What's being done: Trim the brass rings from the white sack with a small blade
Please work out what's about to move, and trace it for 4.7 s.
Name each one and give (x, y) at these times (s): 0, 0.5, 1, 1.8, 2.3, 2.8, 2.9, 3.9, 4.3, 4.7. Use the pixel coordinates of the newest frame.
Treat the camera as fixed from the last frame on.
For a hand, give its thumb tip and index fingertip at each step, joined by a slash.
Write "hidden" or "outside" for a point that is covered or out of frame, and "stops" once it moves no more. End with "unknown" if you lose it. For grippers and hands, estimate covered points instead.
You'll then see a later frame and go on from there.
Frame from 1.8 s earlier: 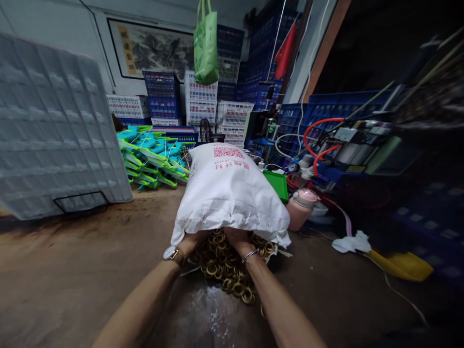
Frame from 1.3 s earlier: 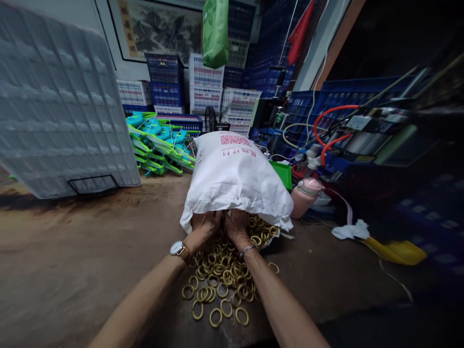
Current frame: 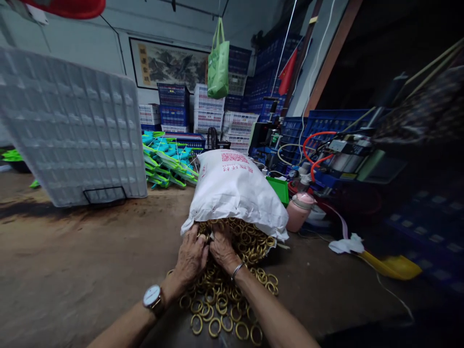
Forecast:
small blade with white handle: (212, 235) (210, 232) (222, 229) (229, 234) (233, 249) (224, 275) (225, 276) (231, 302) (226, 304) (226, 308)
heap of brass rings: (228, 288) (220, 290) (215, 281) stops
brass ring: hidden hidden hidden hidden (215, 261) (209, 288) (209, 288) (211, 318) (213, 327) (210, 328)
left hand: (204, 244)/(207, 240) (198, 250)/(198, 251) (186, 265)/(189, 265) (184, 322)/(188, 317) (197, 272)/(200, 267) (207, 284)/(207, 284) (208, 286)/(207, 286) (205, 318)/(210, 314) (215, 329)/(214, 338) (210, 327)/(209, 340)
right hand: (213, 239)/(207, 219) (209, 236)/(205, 232) (221, 232)/(214, 224) (230, 238)/(217, 228) (220, 252)/(216, 246) (210, 277)/(209, 267) (211, 278)/(209, 266) (215, 297)/(215, 312) (212, 305)/(214, 321) (211, 306)/(211, 321)

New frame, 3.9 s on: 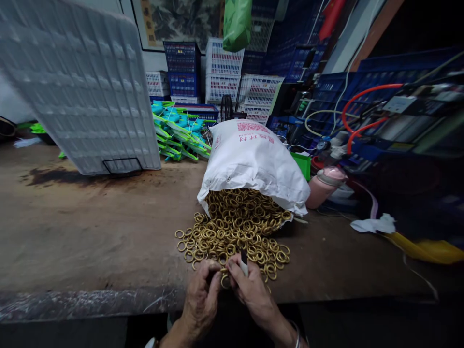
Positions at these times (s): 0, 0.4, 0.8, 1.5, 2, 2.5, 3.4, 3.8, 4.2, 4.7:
small blade with white handle: (244, 264) (239, 265) (239, 268) (228, 290) (293, 299) (270, 292) (246, 285) (239, 296) stops
brass ring: (224, 275) (226, 281) (223, 282) (216, 288) (215, 287) (223, 315) hidden hidden hidden hidden
brass ring: hidden (265, 290) (265, 290) (265, 290) (281, 294) (261, 284) (229, 286) (226, 285) (224, 286) (224, 292)
left hand: (218, 274)/(223, 271) (229, 283)/(227, 290) (223, 281)/(222, 291) (217, 285)/(217, 295) (218, 283)/(219, 292) (231, 286)/(230, 305) (230, 286)/(230, 302) (228, 289)/(227, 299) (227, 291)/(226, 302) (229, 306)/(228, 321)
right hand: (229, 258)/(228, 270) (225, 264)/(227, 276) (224, 265)/(224, 277) (237, 300)/(221, 289) (278, 287)/(279, 293) (266, 290)/(265, 287) (232, 278)/(233, 289) (244, 304)/(230, 297) (245, 302)/(230, 294) (246, 306)/(231, 296)

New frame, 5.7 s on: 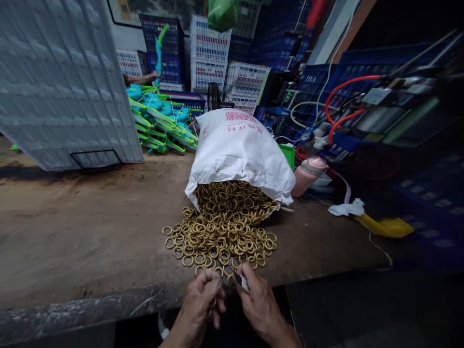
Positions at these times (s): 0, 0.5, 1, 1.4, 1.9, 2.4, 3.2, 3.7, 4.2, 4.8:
small blade with white handle: (242, 281) (235, 275) (234, 284) (226, 289) (227, 292) (236, 279) (227, 281) (227, 274) (223, 289) (219, 292)
brass ring: (231, 280) (217, 287) (213, 284) (210, 284) (211, 289) (182, 333) hidden hidden hidden hidden
brass ring: hidden hidden hidden hidden hidden (230, 268) (215, 281) (212, 282) (211, 283) (207, 286)
left hand: (223, 278)/(221, 283) (223, 286)/(224, 298) (219, 282)/(217, 296) (216, 287)/(214, 298) (215, 290)/(213, 306) (204, 287)/(211, 307) (209, 277)/(211, 278) (210, 280)/(211, 295) (209, 282)/(208, 291) (208, 287)/(204, 302)
right hand: (243, 285)/(237, 281) (222, 272)/(224, 285) (227, 283)/(223, 288) (234, 295)/(220, 290) (238, 308)/(220, 292) (236, 280)/(228, 275) (217, 279)/(218, 280) (214, 271)/(216, 283) (221, 291)/(213, 292) (229, 303)/(214, 293)

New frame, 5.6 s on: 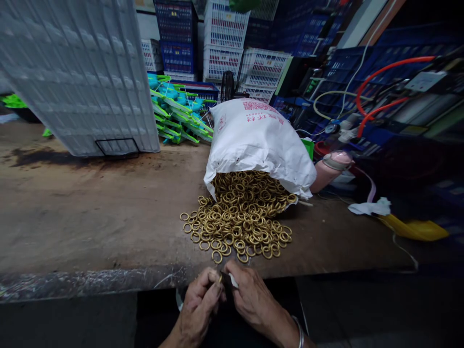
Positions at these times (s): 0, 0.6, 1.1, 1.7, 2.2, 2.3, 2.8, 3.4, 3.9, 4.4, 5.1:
small blade with white handle: (231, 279) (230, 283) (235, 268) (219, 260) (225, 260) (225, 263) (237, 265) (236, 259) (227, 271) (227, 272) (214, 254)
brass ring: (220, 278) (220, 281) (224, 289) (193, 287) hidden hidden hidden hidden hidden hidden hidden
brass ring: hidden hidden hidden hidden (224, 248) (224, 250) (221, 267) (221, 267) (219, 266) (217, 272) (193, 277)
left hand: (222, 280)/(221, 297) (222, 282)/(220, 297) (220, 289)/(222, 308) (202, 269)/(202, 272) (205, 262)/(205, 261) (206, 262)/(208, 260) (220, 262)/(217, 273) (219, 264)/(222, 275) (218, 262)/(214, 275) (219, 278)/(217, 297) (196, 259)/(200, 269)
right hand: (239, 290)/(225, 282) (237, 289)/(224, 285) (243, 274)/(232, 269) (228, 263)/(220, 246) (229, 264)/(224, 255) (231, 265)/(225, 258) (224, 261)/(226, 267) (223, 258)/(226, 267) (234, 278)/(220, 274) (236, 279)/(223, 272) (228, 258)/(216, 247)

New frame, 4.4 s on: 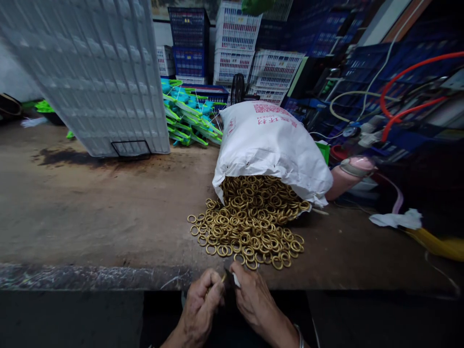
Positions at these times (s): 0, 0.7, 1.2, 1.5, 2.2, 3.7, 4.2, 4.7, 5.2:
small blade with white handle: (234, 278) (220, 259) (241, 261) (240, 256) (242, 256) (212, 249) (233, 259) (235, 258) (238, 262)
brass ring: (223, 278) (200, 281) hidden hidden hidden hidden hidden hidden hidden
brass ring: hidden (225, 248) (224, 261) (225, 262) (225, 263) (188, 273) hidden hidden hidden
left hand: (226, 285)/(223, 304) (203, 263)/(207, 273) (223, 257)/(224, 260) (226, 260)/(223, 265) (223, 263)/(221, 271) (192, 261)/(196, 260) (209, 256)/(211, 254) (222, 264)/(224, 272) (224, 261)/(221, 271)
right hand: (243, 286)/(230, 278) (235, 264)/(223, 252) (226, 258)/(230, 268) (226, 253)/(230, 263) (230, 253)/(230, 264) (224, 256)/(216, 246) (226, 256)/(224, 256) (222, 254)/(227, 264) (230, 258)/(227, 263)

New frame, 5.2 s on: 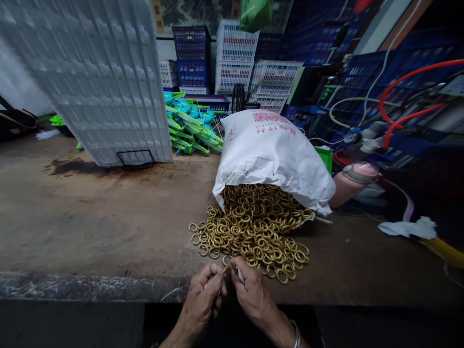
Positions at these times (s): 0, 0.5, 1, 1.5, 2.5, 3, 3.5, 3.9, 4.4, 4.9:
small blade with white handle: (239, 274) (229, 280) (213, 265) (216, 258) (243, 261) (240, 266) (232, 279) (227, 279) (265, 260) (261, 255)
brass ring: (224, 272) (219, 276) (201, 287) (188, 287) hidden hidden hidden hidden hidden hidden
brass ring: hidden hidden hidden (215, 248) (226, 268) (225, 271) (223, 273) (218, 277) (221, 280) (218, 283)
left hand: (224, 273)/(221, 283) (223, 273)/(219, 284) (201, 276)/(205, 293) (190, 269)/(193, 279) (227, 270)/(228, 281) (229, 270)/(224, 285) (227, 269)/(222, 283) (222, 273)/(218, 291) (223, 270)/(225, 282) (219, 269)/(223, 274)
right hand: (231, 269)/(228, 274) (239, 289)/(226, 274) (229, 273)/(213, 252) (226, 264)/(216, 253) (228, 258)/(231, 271) (226, 263)/(228, 272) (238, 281)/(227, 280) (241, 285)/(227, 272) (268, 261)/(261, 250) (265, 257)/(260, 251)

